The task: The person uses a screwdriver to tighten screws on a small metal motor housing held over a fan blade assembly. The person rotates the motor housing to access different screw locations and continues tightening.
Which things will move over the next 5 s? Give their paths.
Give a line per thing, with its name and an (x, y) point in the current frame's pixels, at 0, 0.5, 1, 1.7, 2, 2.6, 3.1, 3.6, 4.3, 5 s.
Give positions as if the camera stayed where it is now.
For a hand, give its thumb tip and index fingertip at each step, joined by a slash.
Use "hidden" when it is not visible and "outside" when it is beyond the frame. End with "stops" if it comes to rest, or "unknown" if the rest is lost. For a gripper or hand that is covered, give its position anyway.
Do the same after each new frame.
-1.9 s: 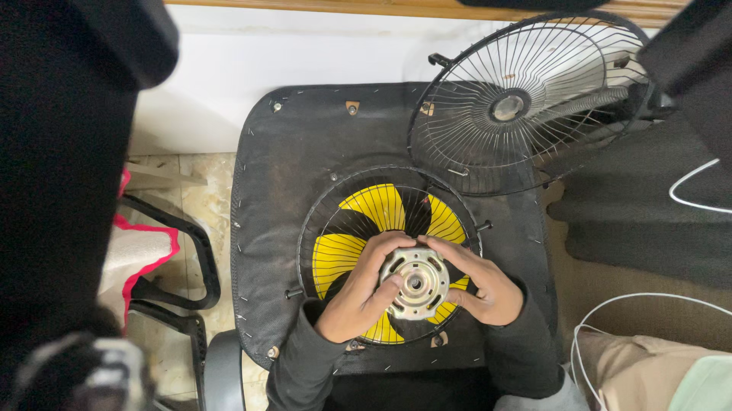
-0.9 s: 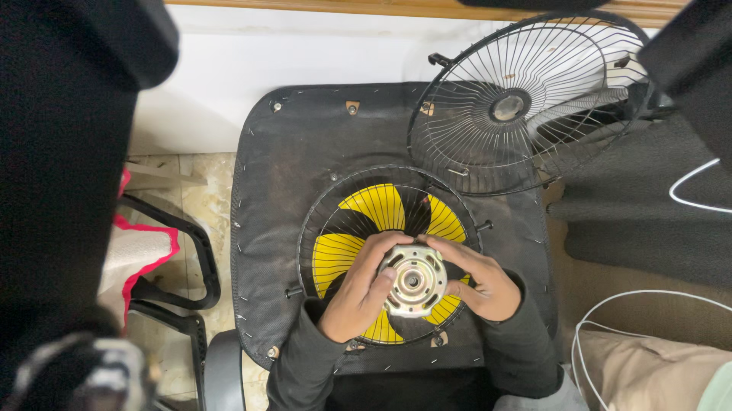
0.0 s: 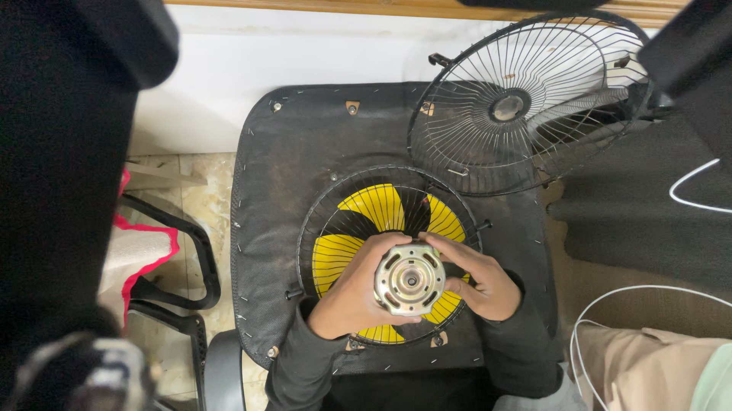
silver metal motor housing: (409, 280) (396, 293) (404, 277) (408, 278) (412, 275) stops
small silver screw: (457, 172) (457, 172) (457, 172) (457, 172) (457, 172) (458, 167) (456, 172) (461, 171) (445, 296) hidden
right hand: (450, 291)/(441, 245) (474, 210)/(412, 164) outside (447, 132)/(444, 112) (471, 186)/(474, 165) (462, 173)/(466, 168) (457, 178)/(456, 167) (468, 170)/(467, 165) (449, 305)/(451, 293) (443, 306)/(437, 294)

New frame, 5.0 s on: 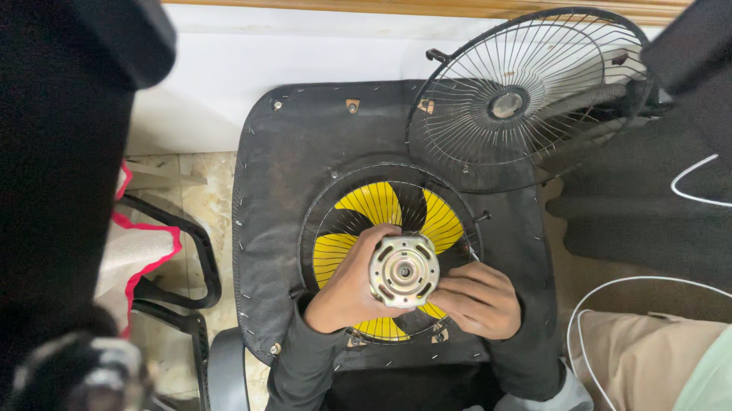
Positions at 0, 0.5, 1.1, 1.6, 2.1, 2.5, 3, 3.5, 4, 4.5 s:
red and black screwdriver: (472, 252) (472, 252) (472, 252) (479, 250) (511, 243) (511, 291) (535, 284) (502, 307) (494, 345) (503, 313)
right hand: (437, 304)/(431, 292) (430, 306)/(428, 297) (486, 264)/(489, 225) (480, 256)/(473, 230) (527, 262)/(526, 238) (534, 305)/(528, 278) (484, 298)/(464, 294) (454, 299)/(444, 306) (441, 331)/(445, 313) (446, 318)/(444, 297)

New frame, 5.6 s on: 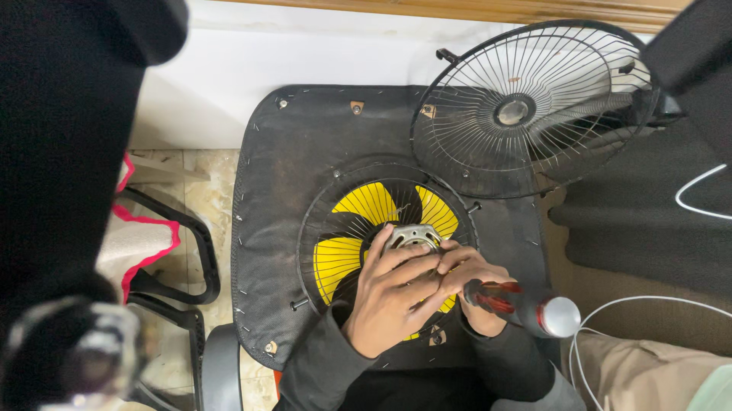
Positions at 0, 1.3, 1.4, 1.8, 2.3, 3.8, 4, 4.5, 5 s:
red and black screwdriver: (507, 303) (534, 291) (521, 293) (499, 327) (498, 322) (499, 306) (495, 321) (497, 318) (491, 313)
left hand: (447, 292)/(447, 282) (444, 283)/(442, 273) (444, 286)/(440, 268) (441, 282)/(435, 276) (440, 279)/(435, 274) (445, 282)/(447, 274) (441, 281)/(438, 276) (441, 280)/(438, 272) (441, 282)/(434, 277)
right hand: (448, 289)/(446, 286) (457, 288)/(464, 278) (454, 287)/(456, 274) (435, 293)/(448, 277) (433, 288)/(446, 273) (447, 277)/(449, 268) (436, 294)/(447, 275) (440, 291)/(453, 276) (428, 295)/(443, 276)

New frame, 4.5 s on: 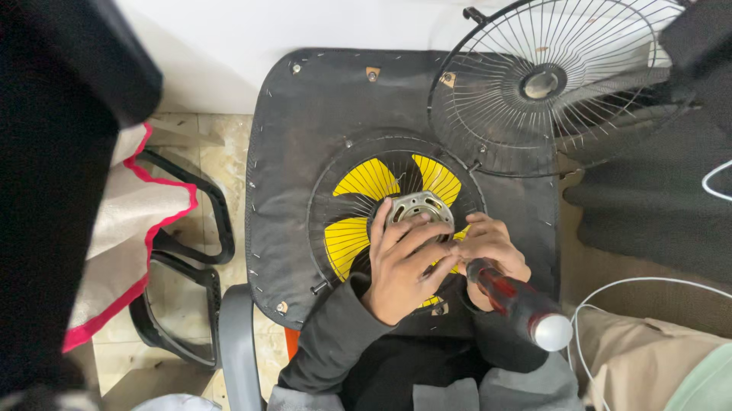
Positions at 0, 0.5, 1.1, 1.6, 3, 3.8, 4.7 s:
red and black screwdriver: (509, 297) (502, 292) (511, 295) (523, 274) (521, 269) (521, 260) (538, 288)
left hand: (454, 256)/(451, 248) (453, 258)/(447, 253) (456, 260)/(446, 256) (460, 258)/(454, 249) (456, 261)/(453, 248) (458, 258)/(456, 247) (452, 271)/(454, 261)
right hand: (452, 267)/(466, 254) (440, 271)/(455, 253) (446, 273)/(460, 257) (463, 263)/(466, 249) (460, 261)/(470, 251) (464, 256)/(464, 246) (461, 275)/(456, 260)

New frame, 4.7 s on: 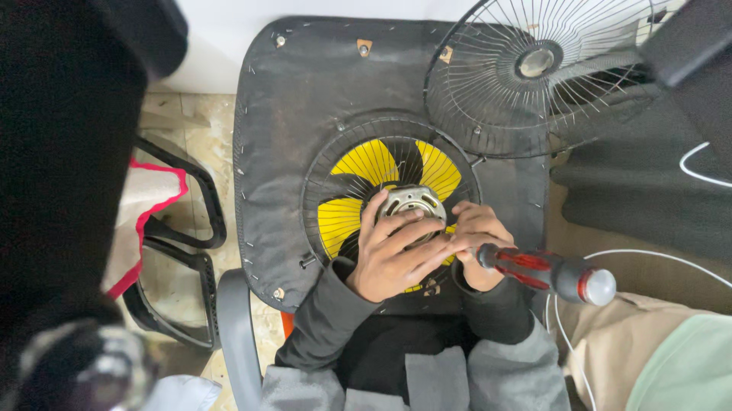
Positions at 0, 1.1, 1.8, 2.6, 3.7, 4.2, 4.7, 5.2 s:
red and black screwdriver: (531, 268) (481, 280) (512, 282) (507, 269) (523, 256) (518, 274) stops
right hand: (455, 257)/(450, 242) (437, 256)/(446, 241) (451, 264)/(454, 248) (451, 257)/(451, 243) (454, 256)/(454, 245) (443, 257)/(452, 243) (445, 256)/(455, 245) (445, 263)/(455, 246)

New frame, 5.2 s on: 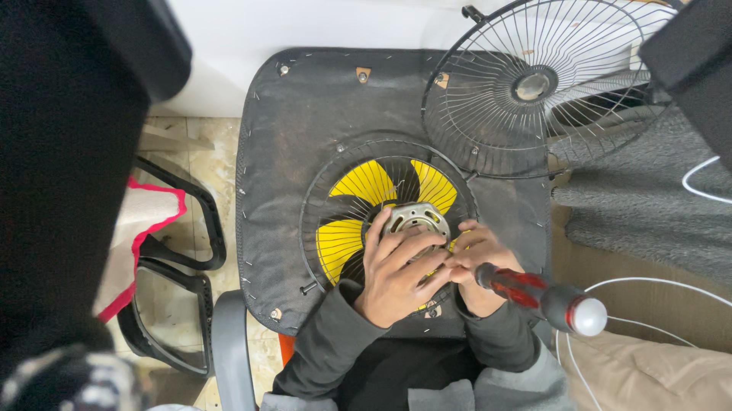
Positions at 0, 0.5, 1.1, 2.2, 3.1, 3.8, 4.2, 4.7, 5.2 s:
red and black screwdriver: (526, 292) (503, 308) (510, 286) (505, 284) (515, 284) (522, 286) (517, 292) (514, 290) (510, 283)
right hand: (448, 281)/(458, 264) (444, 278)/(461, 263) (448, 281)/(451, 268) (450, 272)/(456, 262) (441, 268)/(452, 259) (457, 272)/(457, 262) (458, 270)/(457, 260) (454, 270)/(458, 260) (455, 265)/(458, 258)

